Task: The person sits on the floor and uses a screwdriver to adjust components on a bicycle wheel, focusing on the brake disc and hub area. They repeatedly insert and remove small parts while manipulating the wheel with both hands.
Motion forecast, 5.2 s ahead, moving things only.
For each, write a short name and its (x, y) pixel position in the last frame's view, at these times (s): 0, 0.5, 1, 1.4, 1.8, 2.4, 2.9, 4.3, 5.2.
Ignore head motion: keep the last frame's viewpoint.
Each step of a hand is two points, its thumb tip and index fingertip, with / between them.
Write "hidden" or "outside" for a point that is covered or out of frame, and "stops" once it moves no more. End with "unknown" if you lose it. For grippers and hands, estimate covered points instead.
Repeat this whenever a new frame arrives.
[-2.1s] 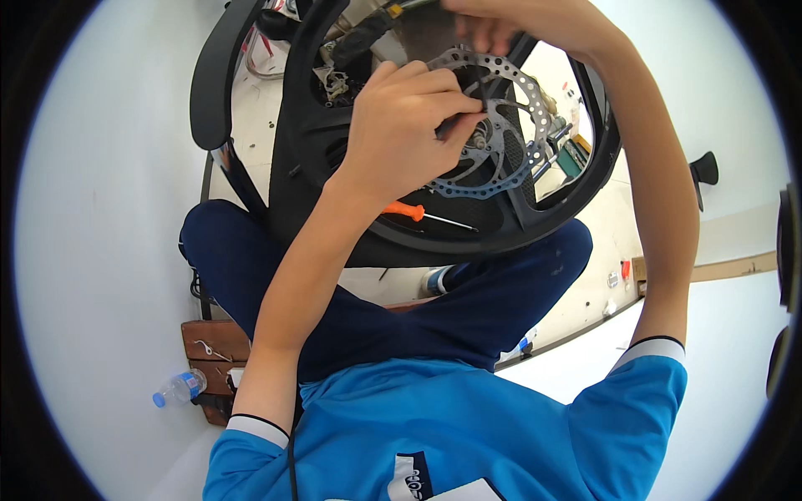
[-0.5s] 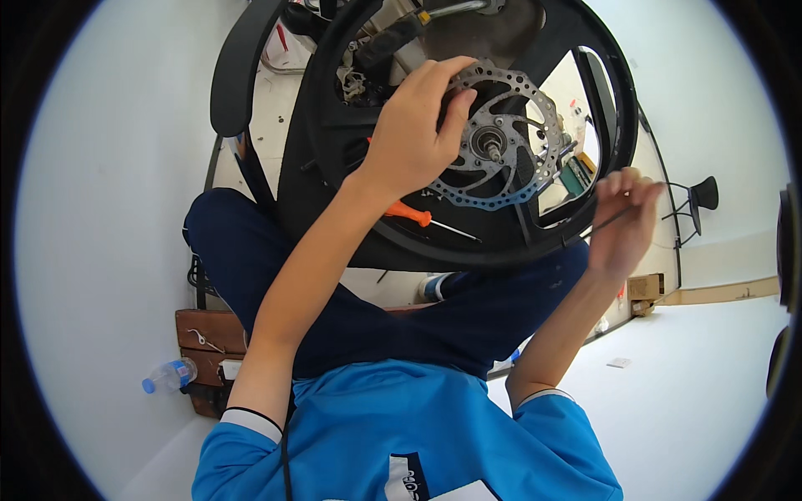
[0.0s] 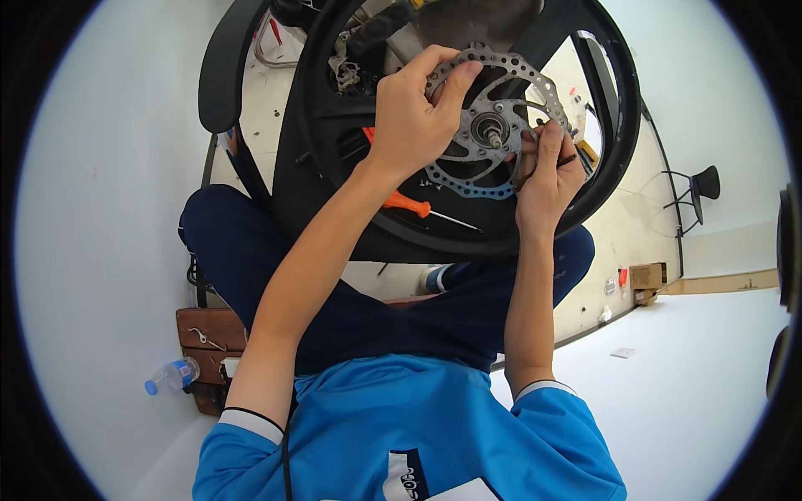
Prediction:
left hand: (477, 69)/(467, 70) (475, 69)/(466, 67) (477, 68)/(468, 63) (476, 68)/(467, 64) (474, 68)/(465, 65) (467, 74)/(469, 70) (453, 79)/(462, 88) (454, 71)/(459, 91) (453, 79)/(462, 90)

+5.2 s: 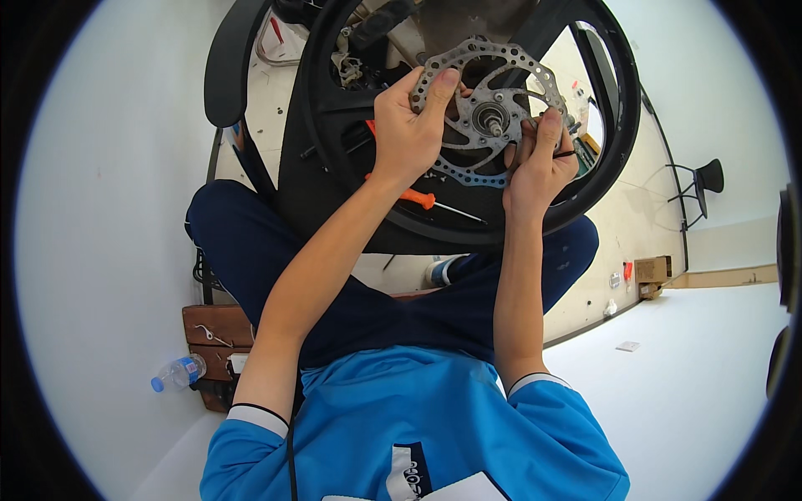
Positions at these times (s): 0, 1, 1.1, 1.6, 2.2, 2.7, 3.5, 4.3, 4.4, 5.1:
black L-shaped hex key: (561, 154) (519, 267) (514, 268) (447, 259) (494, 249) (495, 244) (490, 242) (546, 168) (544, 161) (520, 171)
small metal rotor bolt: hidden hidden hidden hidden (429, 213) (480, 123) (480, 130) (478, 127) (478, 128) hidden
left hand: (456, 72)/(466, 83) (416, 176)/(415, 167) (421, 180)/(418, 171) (420, 178)/(423, 175) (416, 213)/(425, 202) (459, 129)/(457, 98) (461, 132)/(455, 103) (459, 131)/(445, 85) (459, 132)/(447, 91) (452, 136)/(469, 120)
right hand: (554, 112)/(528, 122) (549, 225)/(514, 242) (543, 226)/(507, 245) (488, 237)/(457, 259) (485, 266)/(480, 249) (483, 267)/(479, 251) (477, 265)/(476, 249) (493, 143)/(510, 136) (487, 137)/(500, 131) (475, 134)/(497, 122)

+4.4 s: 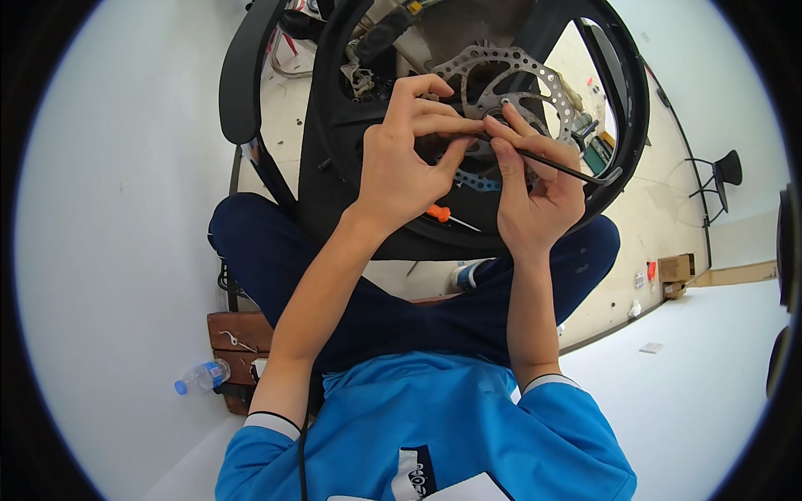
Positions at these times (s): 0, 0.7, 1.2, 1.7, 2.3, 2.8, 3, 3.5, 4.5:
black L-shaped hex key: (551, 163) (527, 174) (516, 194) (496, 191) (486, 198) (499, 204) (502, 204) (506, 199) (564, 286)
left hand: (468, 138)/(452, 98) (461, 143)/(475, 126) (466, 149)/(481, 133) (467, 158)/(489, 132) (473, 160)/(484, 134) (471, 159)/(484, 141) (467, 157)/(480, 144) (467, 162)/(478, 159) (440, 194)/(430, 182)
right hand: (494, 142)/(506, 135) (481, 140)/(501, 126) (482, 160)/(502, 149) (490, 175)/(496, 162) (481, 181)/(496, 164) (482, 183)/(489, 163) (481, 192)/(489, 162) (544, 275)/(500, 229) (578, 320)/(546, 281)

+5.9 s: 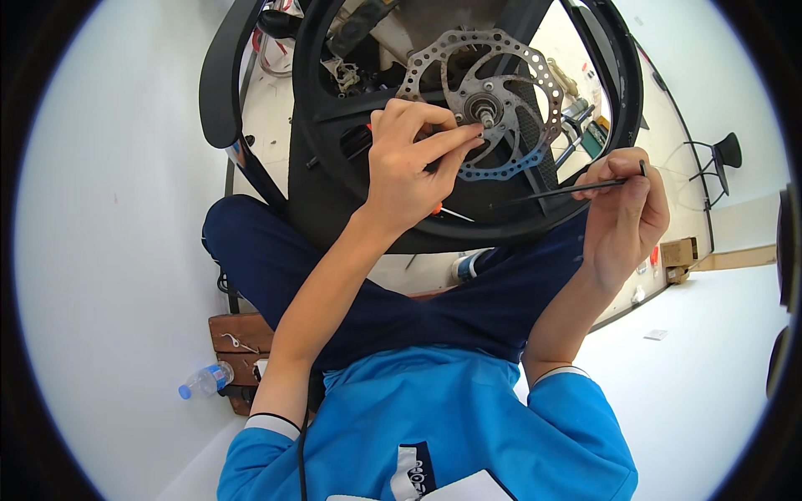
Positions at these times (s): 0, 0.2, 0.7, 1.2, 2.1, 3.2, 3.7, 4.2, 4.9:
black L-shaped hex key: (579, 188) (569, 173) (553, 150) (542, 163) (519, 188) (511, 203) (521, 199) (533, 180) (527, 187)
left hand: (470, 144)/(475, 130) (470, 143)/(476, 132) (471, 144)/(481, 132) (472, 146)/(483, 131) (474, 150)/(486, 136) (474, 150)/(485, 130) (488, 157)/(491, 135) (489, 161)/(495, 136) (474, 141)/(484, 129)
right hand: (639, 183)/(611, 158) (642, 179)/(617, 153) (605, 160)/(597, 136) (569, 172)/(571, 155) (483, 212)/(523, 192) (487, 175)/(500, 167) (486, 167)/(507, 161) (498, 159)/(521, 153) (489, 168)/(511, 155)

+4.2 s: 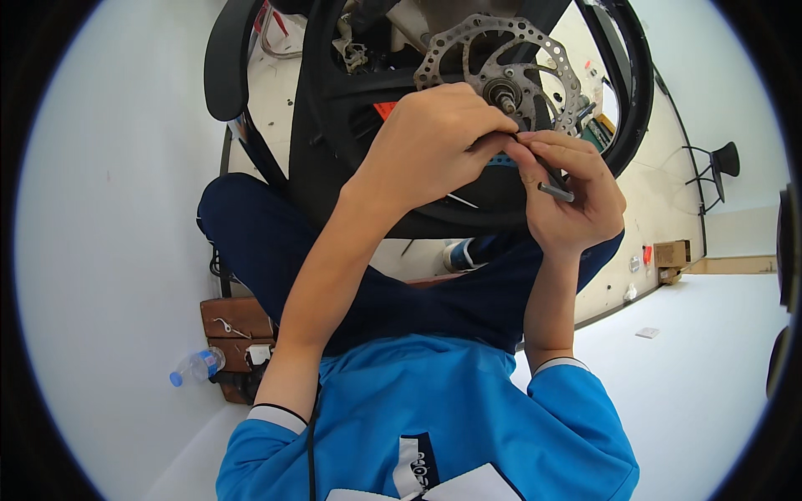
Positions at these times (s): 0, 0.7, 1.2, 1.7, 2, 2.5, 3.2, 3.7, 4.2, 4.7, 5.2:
black L-shaped hex key: (545, 169) (540, 175) (542, 181) (538, 192) (539, 182) (536, 181) (532, 182) (529, 202) (519, 210) (550, 203) (576, 221)
left hand: (500, 149)/(509, 123) (486, 128)/(498, 117) (492, 136)/(504, 117) (489, 140)/(510, 123) (491, 141)/(509, 124) (499, 148)/(513, 127) (478, 141)/(513, 128) (486, 144)/(516, 131) (485, 146)/(511, 130) (424, 124)/(435, 116) (452, 163)/(451, 155)
right hand: (512, 146)/(537, 142) (503, 155)/(527, 143) (499, 149)/(529, 150) (507, 157)/(519, 144) (509, 150)/(522, 138) (508, 156)/(526, 143) (522, 206)/(552, 154) (510, 205)/(523, 170) (477, 203)/(516, 181) (529, 204)/(556, 183) (592, 223)/(603, 211)

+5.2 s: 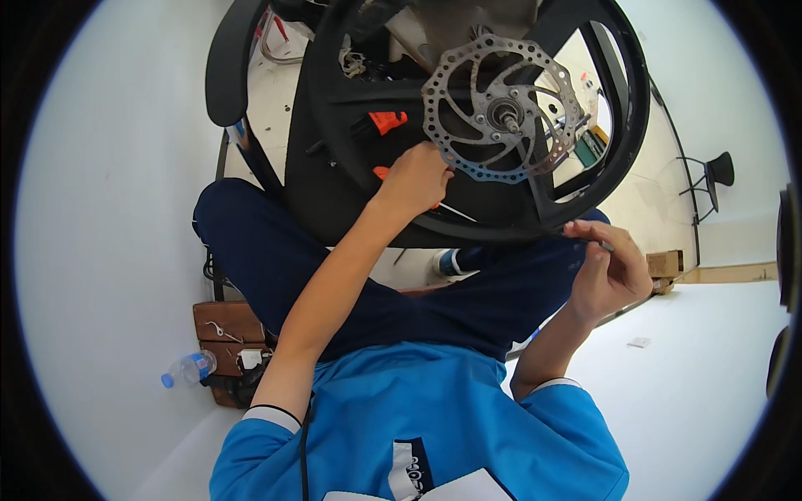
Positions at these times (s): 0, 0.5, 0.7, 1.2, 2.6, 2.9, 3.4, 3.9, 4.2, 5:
black L-shaped hex key: (566, 233) (559, 227) (556, 225) (556, 223) (553, 230) (550, 230) (550, 229) (550, 228) (552, 231) (588, 205)
small metal rotor bolt: hidden hidden (485, 242) (508, 101) (503, 100) (494, 96) (492, 92) (496, 95) stops
left hand: (446, 174)/(446, 166) (456, 191)/(456, 187) (481, 247)/(478, 237) (490, 107)/(501, 95) (487, 108)/(509, 96) (482, 99)/(500, 85) (481, 97)/(500, 58) (483, 106)/(502, 85) (484, 108)/(505, 90) (488, 102)/(501, 90)
right hand: (582, 235)/(593, 224) (582, 224)/(589, 213) (584, 223)/(590, 211) (583, 221)/(589, 207) (579, 225)/(586, 212) (574, 226)/(584, 214) (571, 227)/(582, 215) (568, 226)/(581, 214) (570, 227)/(582, 215) (615, 201)/(625, 188)

